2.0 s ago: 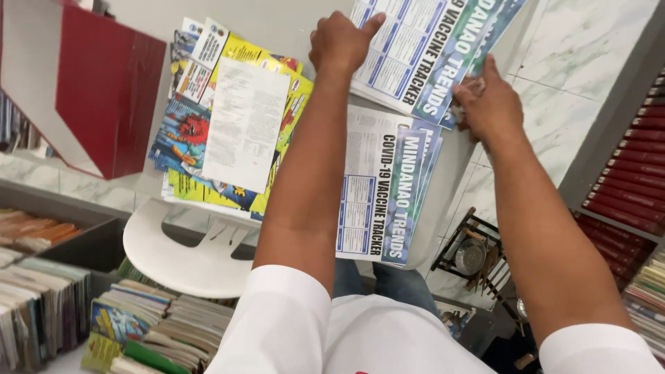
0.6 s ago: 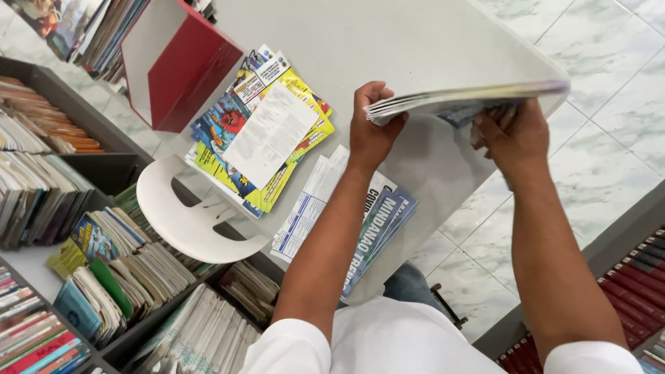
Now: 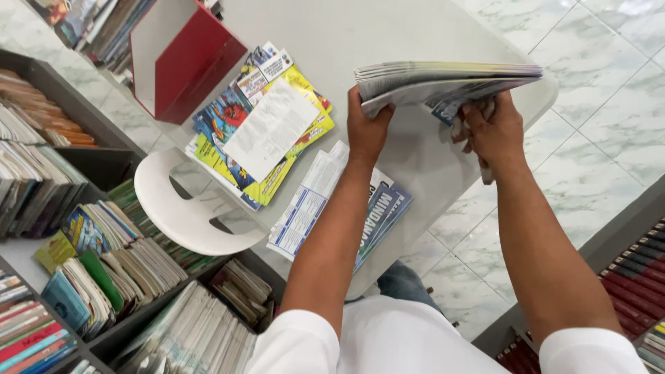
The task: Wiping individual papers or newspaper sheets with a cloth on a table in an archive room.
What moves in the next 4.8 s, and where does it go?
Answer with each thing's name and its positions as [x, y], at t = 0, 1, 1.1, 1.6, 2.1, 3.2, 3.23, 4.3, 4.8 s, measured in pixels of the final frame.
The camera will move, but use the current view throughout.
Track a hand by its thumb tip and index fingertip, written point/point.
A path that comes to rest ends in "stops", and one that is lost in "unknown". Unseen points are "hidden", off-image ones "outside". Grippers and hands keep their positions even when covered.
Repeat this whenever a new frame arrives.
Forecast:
brown patterned cloth: [470, 130] [504, 153] [449, 154] [335, 200] [305, 172] [366, 171] [364, 170] [326, 178] [344, 142]
stack of Mindanao Trends newspapers: [447, 83] [495, 77] stops
Mindanao Trends newspaper: [327, 213] [327, 213] [327, 213] [309, 209] [312, 206] [335, 197] [333, 195] [311, 182] [340, 179]
left hand: [392, 103]/[371, 85] [340, 176]/[332, 157] [313, 203]/[299, 187] [289, 234]/[270, 223] [282, 231]/[272, 223] [285, 248]/[287, 226] [286, 249]/[288, 227] [285, 239]/[289, 235] [311, 245]/[316, 242]
right hand: [471, 109]/[476, 92] [529, 120]/[538, 114] [471, 131]/[481, 123] [329, 225]/[339, 213] [299, 196]/[296, 177] [366, 201]/[359, 181] [365, 201]/[357, 180] [336, 181]/[324, 186] [335, 167]/[333, 149]

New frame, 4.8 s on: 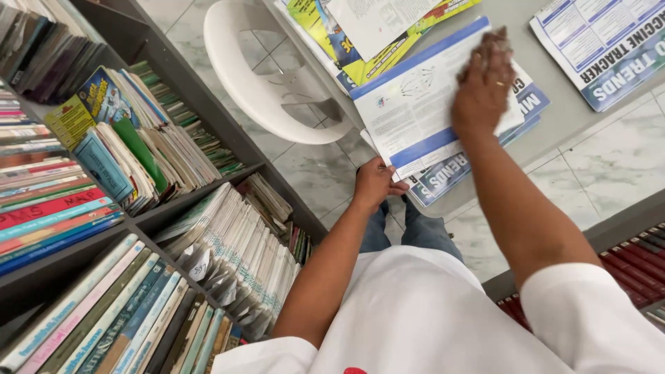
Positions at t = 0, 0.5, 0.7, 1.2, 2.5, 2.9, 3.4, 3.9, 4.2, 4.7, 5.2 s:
brown patterned cloth: [492, 47] [495, 84] [443, 59] [505, 92] [634, 44] [478, 53] [498, 82] [392, 139] [494, 95] [439, 138] [523, 98]
Mindanao Trends newspaper: [436, 99] [438, 98] [441, 101] [475, 88] [636, 34] stops
Mindanao Trends newspaper: [447, 175] [447, 175] [447, 175] [447, 175] [447, 175] [453, 113] [456, 113] [458, 112] [460, 116] [457, 105] [460, 95]
left hand: [391, 163]/[393, 162] [393, 166]/[397, 164] [395, 169]/[400, 166] [427, 149]/[427, 138] [407, 128]/[386, 105] [389, 131]/[387, 125] [391, 137]/[390, 125] [377, 135]/[378, 124] [385, 145]/[389, 128] [387, 146]/[391, 128] [432, 139]/[438, 135]
right hand: [461, 77]/[473, 53] [472, 116]/[476, 90] [437, 95]/[447, 69] [517, 110]/[510, 113] [645, 35]/[659, 20] [456, 96]/[462, 71] [478, 109]/[482, 83] [394, 176]/[384, 153] [478, 131]/[478, 107] [434, 195]/[433, 152] [527, 111]/[525, 104]

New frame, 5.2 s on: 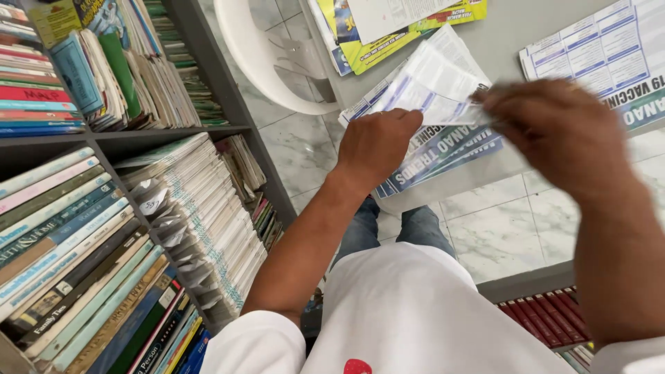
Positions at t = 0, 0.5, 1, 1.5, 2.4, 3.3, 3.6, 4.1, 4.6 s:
brown patterned cloth: [494, 104] [391, 127] [476, 58] [401, 139] [462, 99] [664, 145] [659, 143] [547, 82] [407, 103]
Mindanao Trends newspaper: [436, 88] [416, 109] [416, 115] [416, 113] [430, 98] [641, 69] [633, 70] [612, 72] [612, 72]
left hand: [402, 128]/[408, 124] [364, 142]/[371, 137] [360, 147]/[366, 146] [361, 144]/[361, 142] [385, 145]/[389, 131] [534, 57]/[539, 31] [560, 42]/[575, 23] [373, 130]/[351, 103] [378, 120]/[357, 100]
right hand: [495, 118]/[495, 110] [389, 154]/[386, 141] [441, 85]/[448, 70] [397, 169]/[391, 148] [462, 122]/[457, 106] outside outside [598, 60]/[596, 46] [410, 127]/[411, 110]

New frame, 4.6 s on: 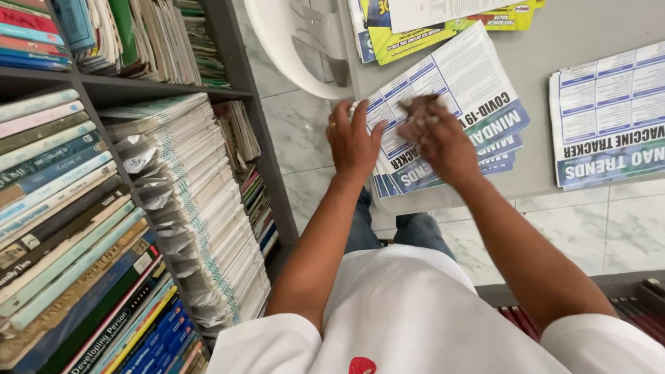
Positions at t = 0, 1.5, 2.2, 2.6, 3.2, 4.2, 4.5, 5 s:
brown patterned cloth: [420, 114] [399, 120] [409, 114] [438, 107] [442, 102] [414, 123] [426, 96] [479, 59]
Mindanao Trends newspaper: [447, 104] [447, 104] [447, 104] [447, 104] [447, 104] [447, 104] [447, 104] [440, 118]
left hand: [387, 126]/[369, 102] [387, 108]/[395, 103] [393, 153]/[384, 122] [421, 138]/[424, 114] [424, 161]/[426, 130] [400, 158]/[401, 144] [396, 110]/[390, 97] [370, 118]/[363, 93]
right hand: [419, 139]/[423, 122] [434, 106]/[422, 88] [456, 132]/[457, 125] [477, 114]/[497, 110] [493, 163]/[495, 149] [420, 150]/[421, 141] [401, 123]/[396, 108] [469, 86]/[475, 60]

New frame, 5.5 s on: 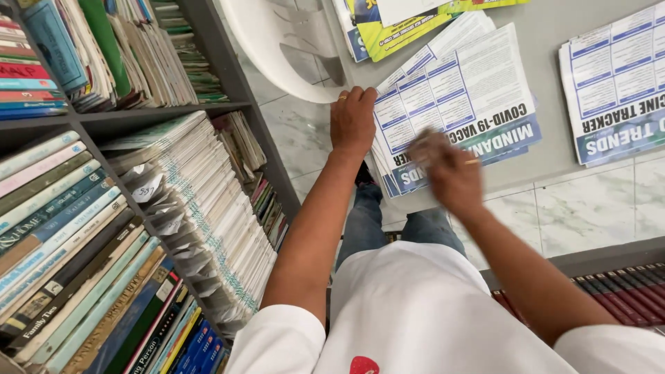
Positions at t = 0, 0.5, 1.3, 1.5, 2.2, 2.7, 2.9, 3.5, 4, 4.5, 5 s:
brown patterned cloth: [424, 148] [399, 128] [441, 132] [432, 131] [406, 128] [369, 129] [434, 127] [452, 120] outside outside [583, 74]
Mindanao Trends newspaper: [455, 109] [491, 114] [476, 138] [548, 148] [448, 93] [432, 100] [428, 103] [441, 99] outside outside [642, 89]
left hand: [372, 106]/[372, 97] [373, 106]/[375, 102] [390, 153]/[394, 150] [436, 143]/[443, 138] [382, 159]/[381, 152] [374, 160]/[376, 155] [372, 160]/[374, 155] [378, 160]/[381, 152] [512, 154]/[539, 145] [557, 99]/[559, 92] [383, 131]/[357, 101]
right hand: [433, 151]/[429, 151] [401, 148]/[394, 132] [453, 150]/[447, 144] unknown

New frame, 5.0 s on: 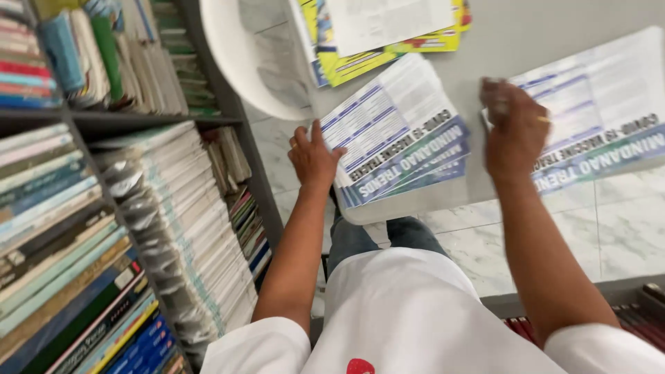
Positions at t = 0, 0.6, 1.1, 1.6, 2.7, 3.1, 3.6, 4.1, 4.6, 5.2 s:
brown patterned cloth: [496, 99] [435, 103] [417, 138] [365, 170] [392, 172] [548, 115] [392, 148] [354, 160] [377, 124] [609, 174]
Mindanao Trends newspaper: [393, 127] [393, 127] [393, 127] [390, 120] [404, 123] [438, 123] [391, 129] [394, 129] [397, 130] [531, 141]
left hand: [342, 149]/[317, 122] [347, 148]/[319, 123] [347, 148]/[318, 126] [343, 149]/[324, 137] [359, 187]/[361, 160] [351, 157]/[362, 140] [344, 175]/[348, 167] [340, 166]/[349, 165] [355, 171]/[353, 157] [454, 188]/[481, 178]
right hand: [511, 102]/[494, 86] [425, 127]/[427, 102] [413, 159]/[409, 138] [374, 186]/[363, 166] [402, 186]/[390, 176] [526, 133]/[512, 139] [398, 167]/[392, 143] [354, 184]/[352, 159] [382, 149]/[380, 121] outside/[632, 104]

